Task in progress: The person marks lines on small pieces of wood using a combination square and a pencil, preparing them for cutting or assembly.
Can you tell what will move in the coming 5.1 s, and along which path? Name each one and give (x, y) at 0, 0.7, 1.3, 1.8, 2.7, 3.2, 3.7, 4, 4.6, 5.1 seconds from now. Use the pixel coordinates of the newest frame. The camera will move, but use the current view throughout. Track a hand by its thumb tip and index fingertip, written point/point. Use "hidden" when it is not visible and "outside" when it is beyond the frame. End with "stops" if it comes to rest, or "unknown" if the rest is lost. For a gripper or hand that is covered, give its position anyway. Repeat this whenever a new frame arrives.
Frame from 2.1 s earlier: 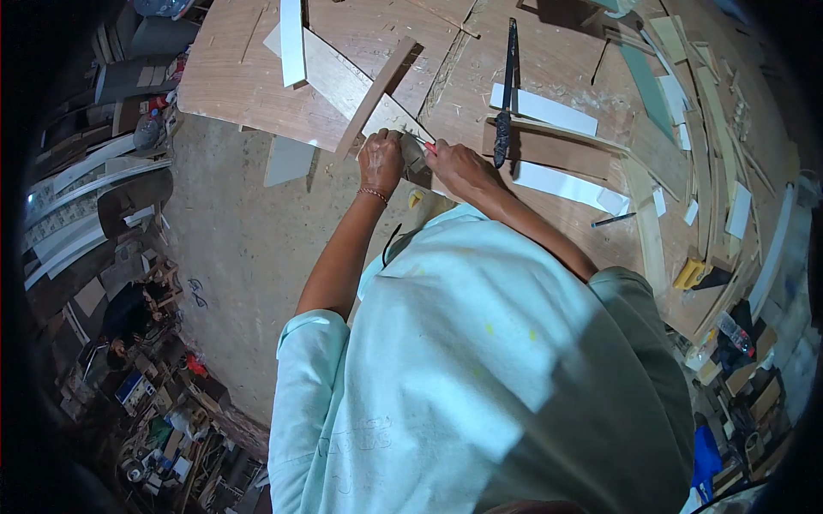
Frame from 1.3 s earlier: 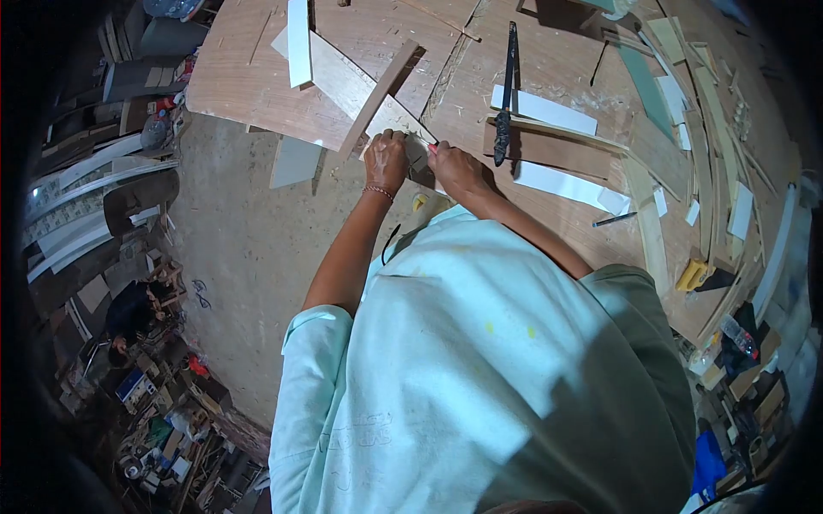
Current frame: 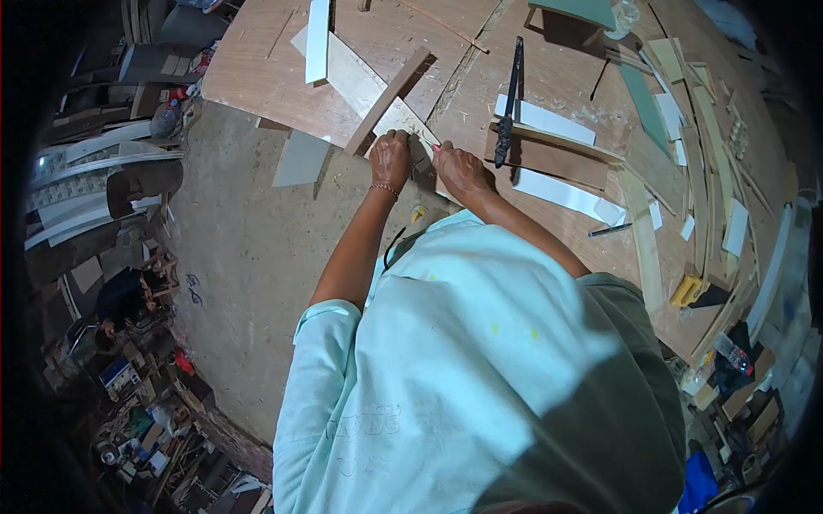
red utility knife: (436, 150) (433, 150) (442, 156) (439, 153) (434, 150) (436, 150) (439, 150) (441, 141) (436, 136) (424, 132)
right hand: (434, 150)/(448, 159) (432, 153)/(444, 156) (439, 159)/(452, 164) (437, 159)/(450, 162) (433, 154)/(447, 159) (434, 158)/(447, 163) (435, 156)/(448, 162) (437, 144)/(450, 150) (420, 127)/(423, 139) (405, 137)/(412, 140)

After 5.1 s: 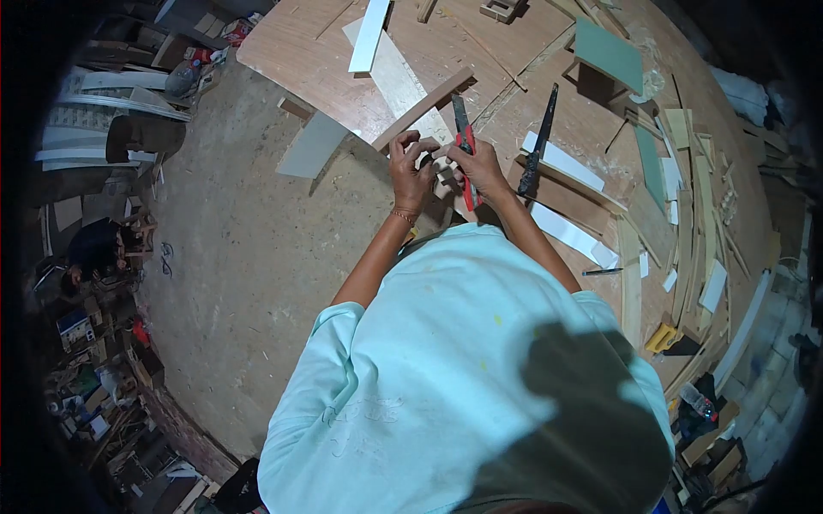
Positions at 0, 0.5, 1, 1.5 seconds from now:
red utility knife: (465, 148) (474, 145) (475, 143) (482, 136)
small notched wood piece: (445, 166) (447, 166) (448, 163) (461, 161)
left hand: (433, 161)/(433, 146) (431, 157)/(435, 145) (428, 144)/(424, 134) (450, 156)/(451, 147)
right hand: (448, 147)/(451, 152) (456, 145)/(456, 152) (454, 149)/(461, 146) (461, 144)/(467, 137)

